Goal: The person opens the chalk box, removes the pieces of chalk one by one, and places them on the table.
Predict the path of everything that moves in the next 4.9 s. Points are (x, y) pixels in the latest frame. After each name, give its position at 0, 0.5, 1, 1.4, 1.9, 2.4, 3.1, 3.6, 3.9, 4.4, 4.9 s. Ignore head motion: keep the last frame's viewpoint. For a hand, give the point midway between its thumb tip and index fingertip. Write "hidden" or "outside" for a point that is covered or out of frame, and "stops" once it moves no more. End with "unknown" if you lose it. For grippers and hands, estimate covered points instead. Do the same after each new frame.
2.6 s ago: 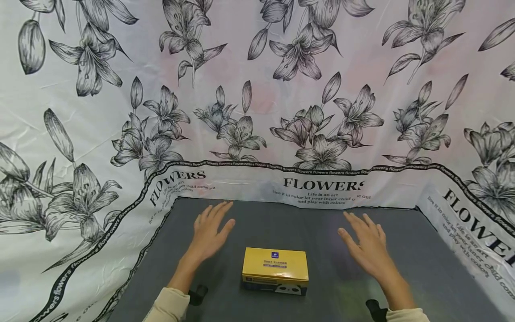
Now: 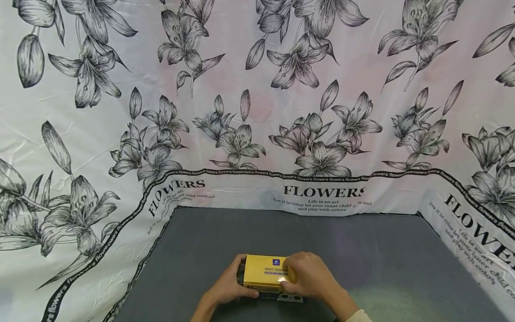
right hand: (288, 275) (282, 274) (285, 274) (285, 271) (286, 263) (312, 270) (310, 268) (303, 251) stops

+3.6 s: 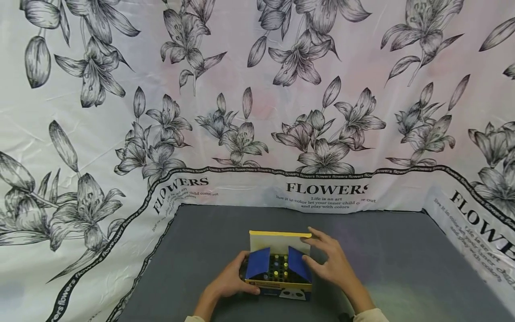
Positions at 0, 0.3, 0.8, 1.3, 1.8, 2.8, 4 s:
left hand: (262, 267) (262, 267) (262, 268) (262, 268) (261, 267) (270, 259) (243, 252)
right hand: (305, 248) (305, 242) (305, 241) (305, 244) (307, 240) (297, 261) (324, 257)

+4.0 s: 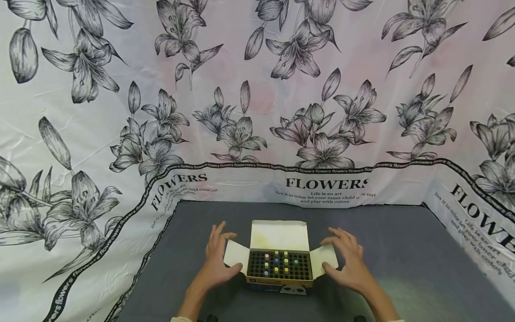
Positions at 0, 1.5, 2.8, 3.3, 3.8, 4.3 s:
left hand: (243, 248) (247, 268) (259, 251) stops
right hand: (324, 253) (311, 268) (320, 261) (315, 259) (301, 258) (295, 257)

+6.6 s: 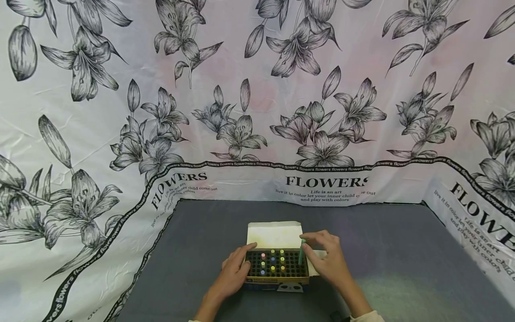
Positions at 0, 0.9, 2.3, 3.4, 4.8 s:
green chalk stick: (302, 252) (335, 255) (349, 289) stops
right hand: (305, 241) (338, 241) (345, 275) (345, 256) (303, 258)

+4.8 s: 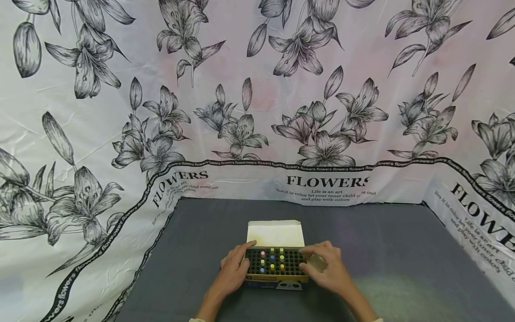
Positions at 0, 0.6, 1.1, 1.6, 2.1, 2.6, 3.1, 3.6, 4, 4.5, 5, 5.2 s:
yellow chalk stick: (282, 267) (282, 267) (283, 267) (283, 268) (283, 266) (283, 265) (282, 265) (283, 263) (290, 257) (310, 254) (328, 259) (337, 262)
right hand: (304, 257) (289, 263) (286, 266) (285, 268) (285, 266) (285, 264) (285, 264) (287, 257) (295, 247) (314, 242) (332, 246) (340, 248)

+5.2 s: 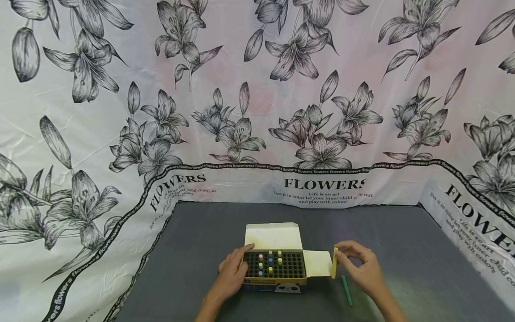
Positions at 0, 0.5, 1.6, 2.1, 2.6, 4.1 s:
yellow chalk stick: (335, 263) (351, 273) (353, 292) (353, 292) stops
right hand: (338, 249) (351, 257) (350, 276) (350, 277) (353, 270) (327, 253)

